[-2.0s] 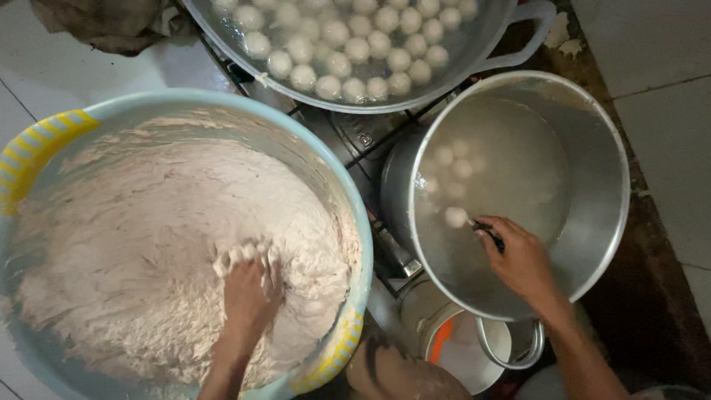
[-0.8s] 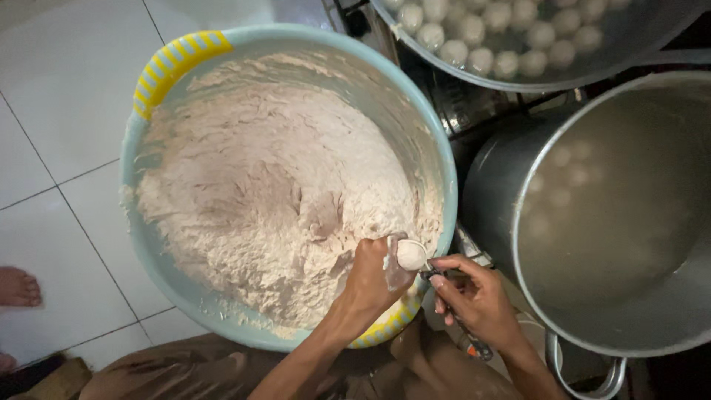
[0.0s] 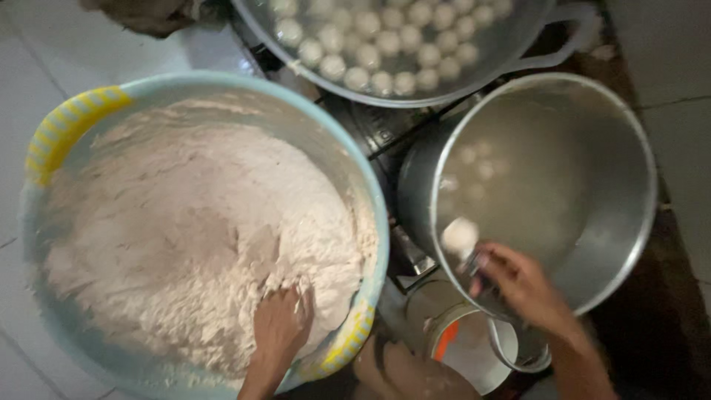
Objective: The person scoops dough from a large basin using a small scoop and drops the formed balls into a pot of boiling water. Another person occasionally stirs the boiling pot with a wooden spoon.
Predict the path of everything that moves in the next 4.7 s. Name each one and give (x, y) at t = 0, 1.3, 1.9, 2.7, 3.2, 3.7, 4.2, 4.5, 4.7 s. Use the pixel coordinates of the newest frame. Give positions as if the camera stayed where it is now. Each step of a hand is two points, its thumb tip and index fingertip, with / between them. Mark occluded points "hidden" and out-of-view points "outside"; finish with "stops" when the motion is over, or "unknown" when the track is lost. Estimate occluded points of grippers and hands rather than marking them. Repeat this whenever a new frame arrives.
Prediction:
small scoop with black handle: (473, 264) (388, 311) (476, 242) (492, 231) (364, 289) (381, 306) (446, 266) (524, 214) (491, 240)
left hand: (309, 290)/(299, 283) (359, 296)/(347, 280) (322, 267)/(314, 255) (301, 263)/(295, 258) (349, 276)/(342, 268) (353, 293)/(346, 275) (332, 268)/(322, 251) (338, 280)/(326, 257) (338, 264)/(332, 257)
right hand: (482, 261)/(466, 259) (381, 305)/(374, 298) (483, 249)/(473, 237) (485, 245)/(490, 225) (360, 301)/(363, 275) (374, 299)/(369, 293) (455, 264)/(441, 254) (521, 225)/(523, 205) (486, 256)/(491, 230)

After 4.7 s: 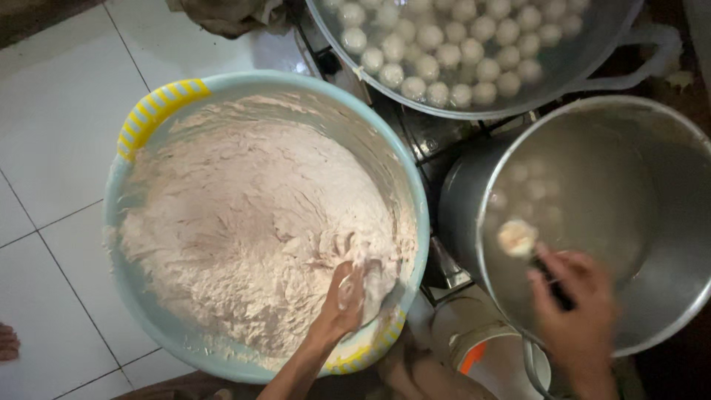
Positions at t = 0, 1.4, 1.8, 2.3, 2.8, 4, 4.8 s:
small scoop with black handle: (539, 264) (566, 249) (562, 241) (464, 287) (412, 304) (519, 273) (419, 321)
left hand: (374, 272)/(368, 264) (300, 173)/(284, 176) (382, 290)/(371, 285) (371, 272)/(370, 279) (390, 295)/(387, 282) (372, 270)/(376, 276) (390, 304)/(374, 287)
right hand: (531, 280)/(540, 253) (567, 252)/(563, 239) (562, 250)/(569, 233) (459, 300)/(468, 275) (409, 312)/(406, 294) (510, 281)/(514, 254) (412, 313)/(405, 309)

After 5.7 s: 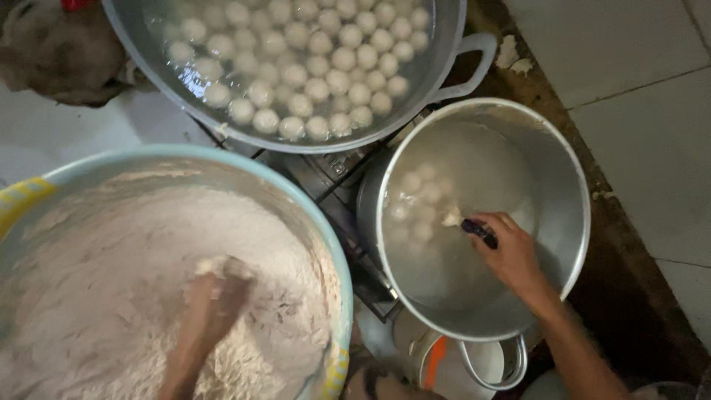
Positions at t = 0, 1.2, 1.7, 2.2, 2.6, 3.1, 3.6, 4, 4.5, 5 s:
small scoop with black handle: (470, 226) (328, 338) (349, 355) (426, 262) (470, 201) (344, 334) (357, 353) (410, 289) (436, 170) (332, 331)
left hand: (248, 281)/(242, 293) (311, 325)/(306, 316) (318, 342)/(305, 322) (281, 313)/(270, 312) (288, 323)/(286, 318) (329, 328)/(325, 319) (322, 335)/(310, 325) (290, 330)/(282, 318) (287, 327)/(280, 314) (318, 323)/(311, 311)
right hand: (473, 237)/(474, 218) (326, 351)/(324, 325) (342, 348)/(337, 342) (433, 262)/(420, 260) (467, 212)/(471, 189) (346, 349)/(344, 324) (351, 345)/(347, 344) (409, 286)/(400, 284) (432, 178)/(433, 159) (335, 344)/(330, 319)

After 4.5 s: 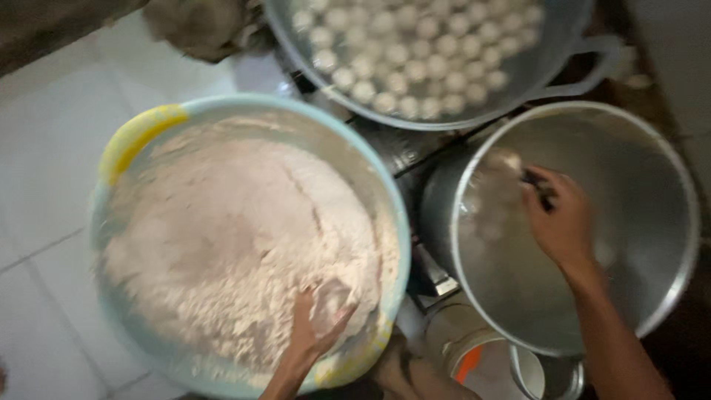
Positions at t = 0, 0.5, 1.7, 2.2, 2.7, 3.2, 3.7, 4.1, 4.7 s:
small scoop with black handle: (529, 179) (394, 312) (492, 194) (407, 297) (401, 332) (465, 292) (490, 223) (406, 314) (401, 336)
left hand: (343, 301)/(338, 288) (380, 301)/(375, 288) (331, 319)/(323, 308) (375, 296)/(370, 287) (371, 304)/(363, 294) (326, 305)/(321, 294) (322, 316)/(319, 308) (386, 304)/(380, 295) (368, 312)/(356, 299)
right hand: (523, 187)/(528, 167) (395, 325)/(395, 301) (493, 206)/(493, 186) (410, 310)/(414, 284) (399, 323)/(390, 313) (474, 291)/(460, 280) (489, 234)/(486, 213) (407, 326)/(412, 301) (396, 327)/(390, 321)

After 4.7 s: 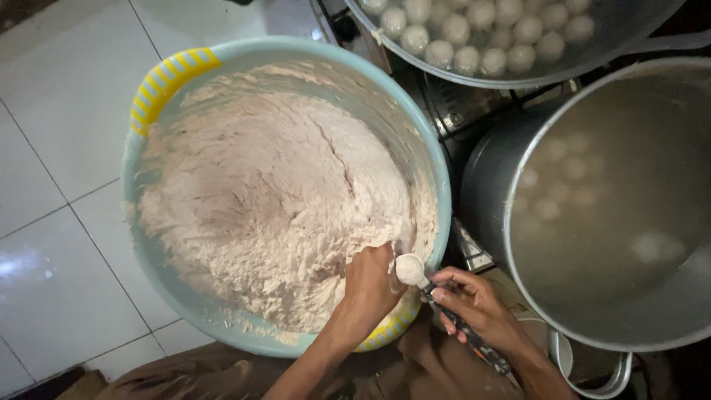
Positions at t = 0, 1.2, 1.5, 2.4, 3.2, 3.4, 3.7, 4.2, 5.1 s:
small scoop with black handle: (440, 303) (437, 299) (440, 305) (569, 146) (447, 284) (445, 299) (443, 312) (605, 178) (442, 277)
left hand: (407, 276)/(394, 262) (404, 270)/(394, 260) (395, 278)/(383, 261) (349, 272)/(343, 259) (426, 270)/(423, 254) (411, 273)/(403, 257) (396, 269)/(382, 260) (355, 274)/(345, 266) (424, 268)/(423, 254)
right hand: (436, 294)/(429, 287) (434, 285)/(424, 279) (437, 291)/(425, 288) (568, 153)/(565, 131) (442, 288)/(439, 273) (439, 287)/(431, 281) (438, 302)/(426, 295) (598, 185)/(605, 165) (440, 289)/(442, 268)

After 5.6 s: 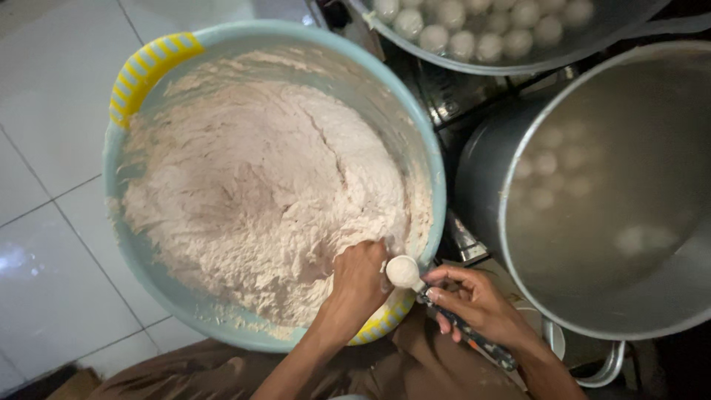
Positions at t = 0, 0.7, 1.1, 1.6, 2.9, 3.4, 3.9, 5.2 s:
small scoop with black handle: (435, 304) (574, 251) (439, 279) (438, 306) (646, 176) (602, 205) (427, 265) (588, 200)
left hand: (395, 270)/(382, 258) (368, 267)/(371, 254) (424, 269)/(422, 259) (400, 274)/(395, 262) (354, 116)/(348, 115) (370, 253)/(369, 242) (412, 260)/(407, 248) (384, 221)/(379, 207)
right hand: (433, 295)/(422, 286) (565, 261)/(573, 230) (438, 291)/(444, 267) (432, 295)/(424, 289) (650, 194)/(657, 177) (591, 223)/(609, 201) (423, 280)/(430, 253) (577, 209)/(588, 183)

